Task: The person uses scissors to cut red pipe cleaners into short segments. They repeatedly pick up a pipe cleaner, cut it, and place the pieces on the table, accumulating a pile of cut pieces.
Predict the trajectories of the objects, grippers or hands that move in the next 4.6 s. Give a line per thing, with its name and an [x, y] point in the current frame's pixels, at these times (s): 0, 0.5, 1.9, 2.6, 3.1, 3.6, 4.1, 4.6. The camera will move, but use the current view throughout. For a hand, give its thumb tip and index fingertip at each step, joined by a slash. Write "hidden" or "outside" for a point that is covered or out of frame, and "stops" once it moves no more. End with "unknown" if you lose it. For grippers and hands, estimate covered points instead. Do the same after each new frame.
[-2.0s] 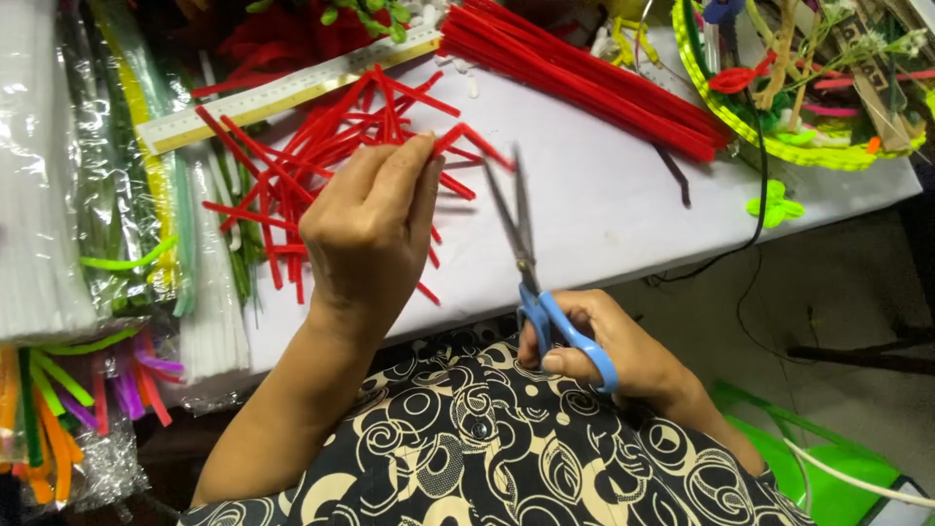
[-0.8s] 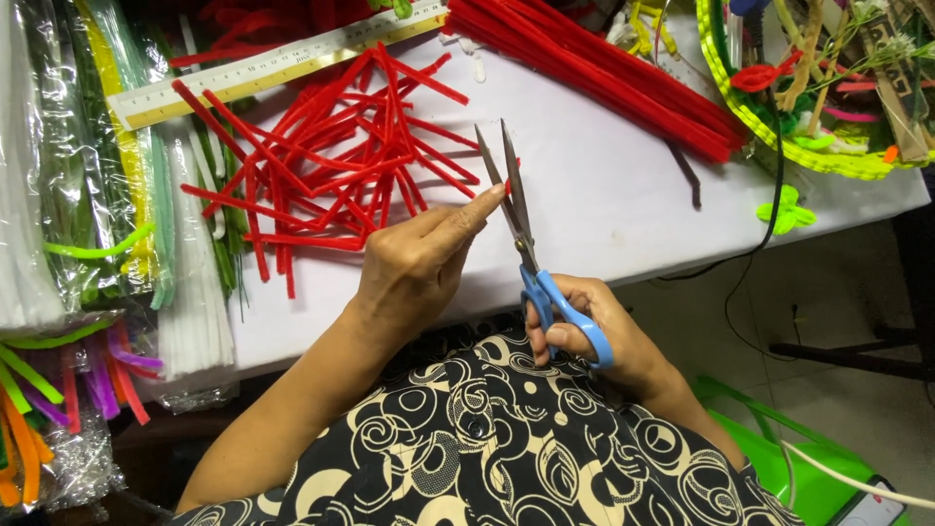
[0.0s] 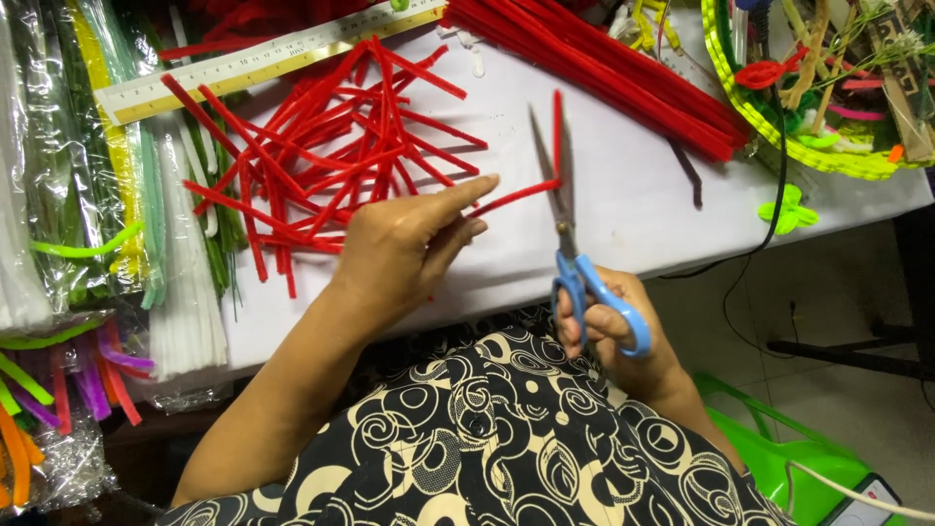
blue-handled scissors: [565, 237] [577, 243] [550, 284] [545, 260] [531, 247] [553, 252] [611, 260] [619, 252]
red pipe cleaner: [511, 197] [491, 216] [546, 179] [545, 201] [510, 208] [501, 145] [548, 135] [539, 133]
left hand: [480, 223]/[493, 180] [432, 237]/[435, 235] [503, 205]/[508, 196] [520, 208]/[518, 224] [503, 205]/[507, 220] [484, 155]/[495, 152] [538, 132]/[537, 112] [530, 180]/[521, 179]
right hand: [587, 315]/[561, 312] [603, 309]/[580, 318] [578, 392]/[557, 342] [558, 365]/[553, 322] [535, 329]/[551, 322] [616, 328]/[544, 324] [668, 353]/[586, 335] [631, 345]/[580, 319]

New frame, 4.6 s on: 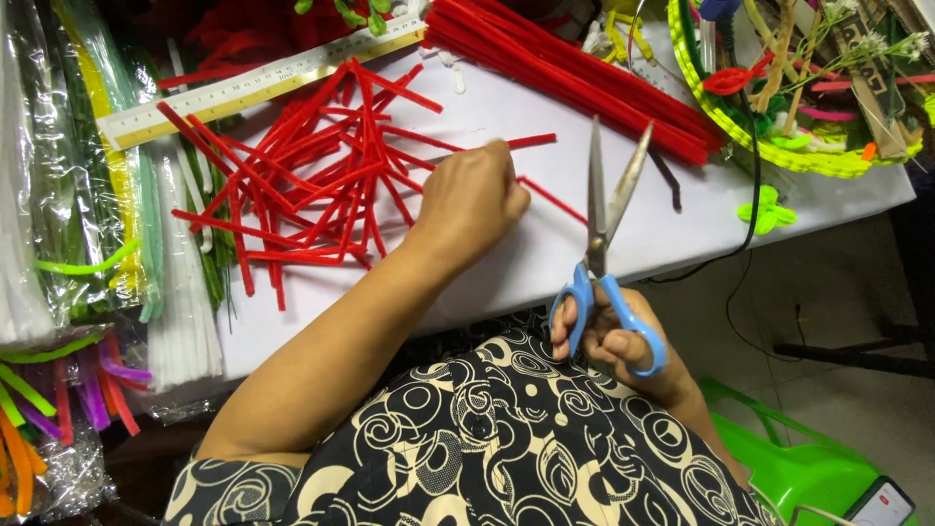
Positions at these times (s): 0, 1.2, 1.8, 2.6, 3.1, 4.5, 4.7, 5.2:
blue-handled scissors: [596, 253] [531, 248] [535, 269] [550, 258] [592, 224] [512, 251] [519, 248] [528, 241]
red pipe cleaner piece: [526, 181] [511, 200] [510, 222] [531, 212] [533, 153] [490, 179] [503, 197] [514, 196]
left hand: [510, 186]/[501, 186] [500, 211]/[502, 208] [516, 225]/[545, 223] [521, 230]/[532, 226] [533, 172]/[536, 179] [481, 204]/[484, 190] [497, 214]/[500, 201] [502, 208]/[508, 199]
right hand: [609, 342]/[563, 319] [561, 337]/[532, 324] [579, 364]/[540, 347] [613, 343]/[545, 334] [595, 320]/[561, 311] [534, 357]/[507, 323] [541, 356]/[516, 322] [545, 329]/[536, 317]

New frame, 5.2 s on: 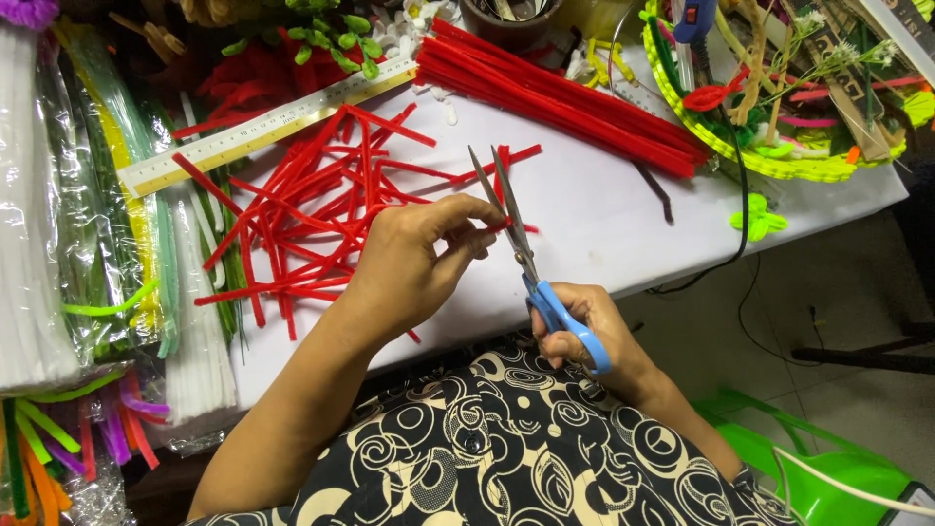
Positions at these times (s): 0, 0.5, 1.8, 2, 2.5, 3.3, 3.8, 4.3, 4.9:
blue-handled scissors: [524, 262] [526, 253] [651, 165] [666, 162] [494, 301] [506, 262] [513, 254] [554, 235] [479, 293]
red pipe cleaner piece: [500, 225] [538, 219] stops
red pipe cleaner: hidden hidden [491, 249] [497, 241] [442, 169] [495, 223] [496, 213] [457, 215] [457, 215]
left hand: [495, 233]/[500, 225] [474, 225]/[474, 208] [448, 281]/[443, 255] [451, 268]/[448, 252] [431, 186]/[428, 185] [490, 229]/[487, 229] [491, 214]/[494, 219] [421, 181]/[424, 144] [358, 205]/[353, 199]
right hand: [544, 347]/[537, 335] [560, 330]/[515, 329] [566, 244]/[580, 233] [580, 234]/[593, 228] [523, 409]/[504, 369] [507, 355]/[505, 332] [510, 323]/[521, 333] [603, 298]/[523, 311] [507, 385]/[485, 362]

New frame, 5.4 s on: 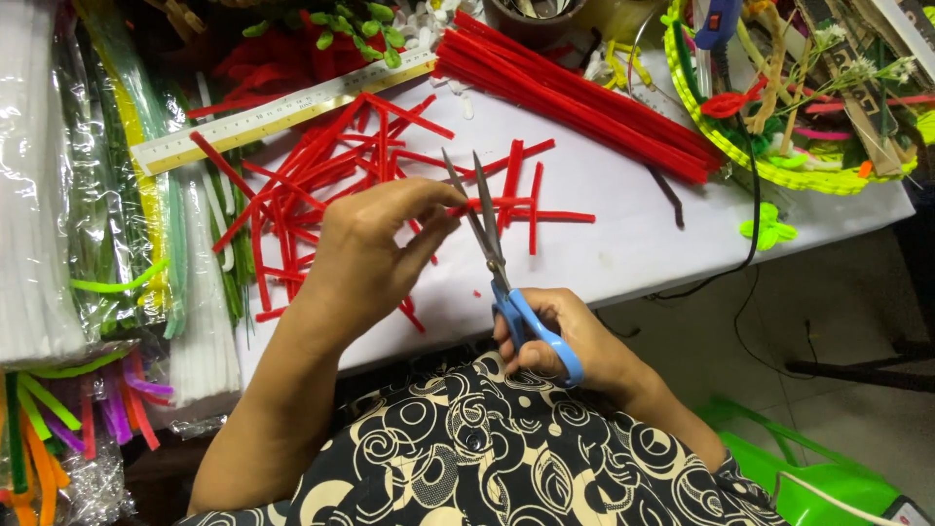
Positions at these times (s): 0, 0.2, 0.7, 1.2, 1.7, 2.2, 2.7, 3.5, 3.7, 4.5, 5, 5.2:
blue-handled scissors: [497, 269] [511, 263] [527, 259] [559, 223] [609, 205] [696, 181] [526, 307] [509, 273] [510, 268] [548, 244] [550, 249] [537, 256]
red pipe cleaner: [465, 207] [493, 213] [511, 218] [510, 241] [510, 306] [540, 298] [440, 175] [489, 214] [498, 226] [502, 198] [469, 229] [469, 229]
left hand: [461, 217]/[466, 197] [479, 224]/[488, 208] [498, 225]/[509, 215] [510, 257]/[509, 215] [526, 308]/[521, 258] [499, 335]/[502, 319] [430, 188]/[438, 177] [484, 217]/[481, 229] [492, 230]/[486, 243] [502, 192]/[507, 200] [393, 200]/[378, 197] [401, 227]/[391, 218]
right hand: [515, 363]/[497, 341] [529, 355]/[509, 335] [537, 344]/[529, 333] [536, 319]/[525, 288] [523, 296]/[540, 269] [607, 240]/[622, 226] [565, 422]/[515, 364] [511, 368]/[515, 338] [510, 362]/[518, 336] [574, 323]/[521, 312] [577, 325]/[524, 317] [557, 331]/[512, 323]

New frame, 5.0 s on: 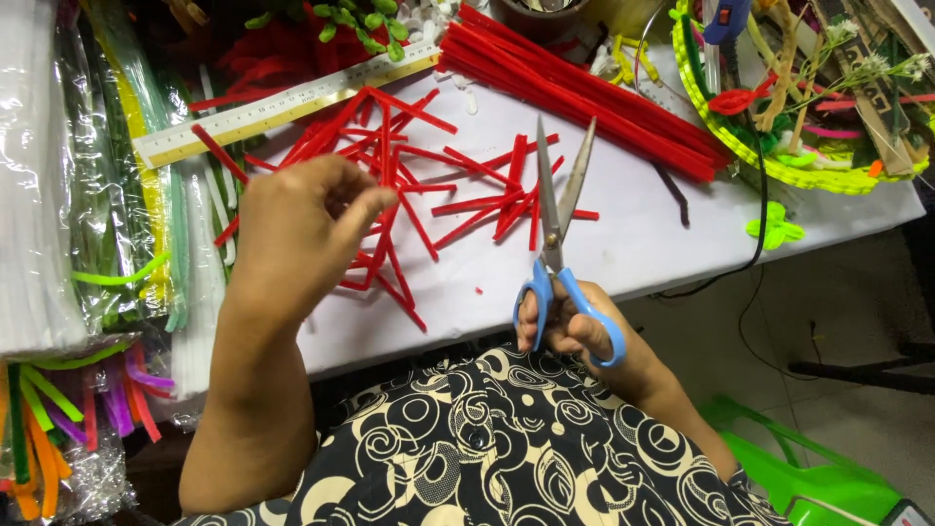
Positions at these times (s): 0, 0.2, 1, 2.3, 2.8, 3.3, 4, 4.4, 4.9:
blue-handled scissors: [552, 247] [539, 253] [525, 256] [548, 231] [535, 244] [506, 264] [523, 250] [551, 239] [581, 227]
red pipe cleaner: hidden [396, 207] [508, 208] [463, 217] [400, 153] [483, 205] [509, 216] [523, 196] hidden
left hand: [394, 195]/[379, 193] [402, 223]/[392, 214] [499, 221]/[501, 205] [425, 233]/[421, 231] [376, 181]/[381, 169] [477, 205]/[478, 194] [506, 218]/[508, 212] [520, 198]/[521, 189] [304, 140]/[306, 133]
right hand: [579, 324]/[526, 315] [558, 330]/[514, 321] [539, 337]/[519, 332] [564, 294]/[553, 318] [562, 328]/[511, 308] [523, 361]/[510, 332] [529, 339]/[520, 325] [575, 314]/[526, 304] [610, 302]/[539, 300]

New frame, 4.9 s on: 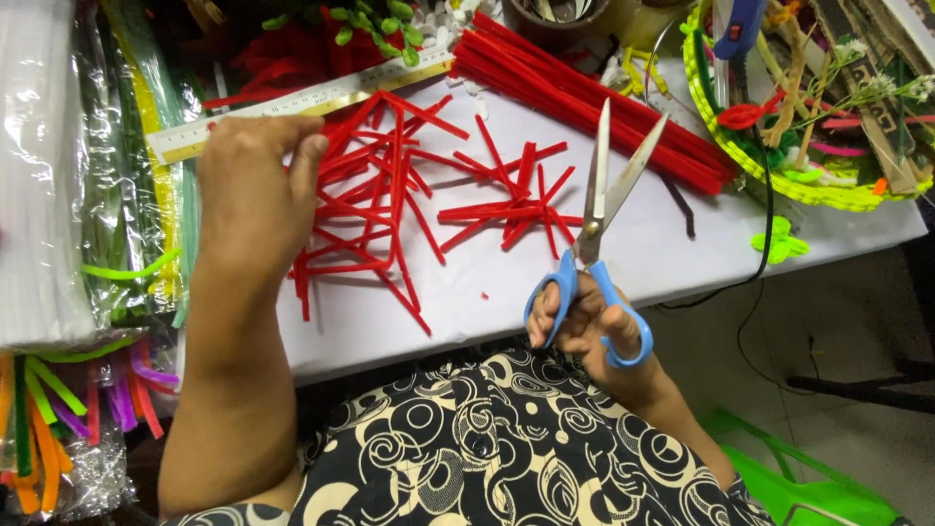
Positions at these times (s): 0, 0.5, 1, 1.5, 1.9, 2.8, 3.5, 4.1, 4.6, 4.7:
blue-handled scissors: [589, 237] [528, 255] [527, 249] [540, 248] [558, 234] [505, 288] [516, 269] [567, 242] [601, 216] [591, 203]
red pipe cleaner: [339, 134] [375, 91] [471, 198] [488, 214] [473, 203] [442, 170] [499, 236] [503, 203] hidden hidden
left hand: [318, 142]/[319, 135] [350, 119]/[352, 119] [462, 190]/[457, 202] [478, 208]/[475, 217] [456, 194]/[451, 202] [431, 179]/[399, 123] [496, 242]/[470, 164] [504, 188]/[478, 138] [444, 240]/[453, 187] [430, 247]/[443, 185]
right hand: [617, 312]/[545, 307] [551, 340]/[508, 332] [540, 333]/[504, 323] [559, 328]/[519, 324] [574, 306]/[548, 318] [528, 386]/[500, 354] [530, 364]/[513, 339] [601, 308]/[534, 310] [604, 274]/[542, 278] [571, 262]/[530, 261]

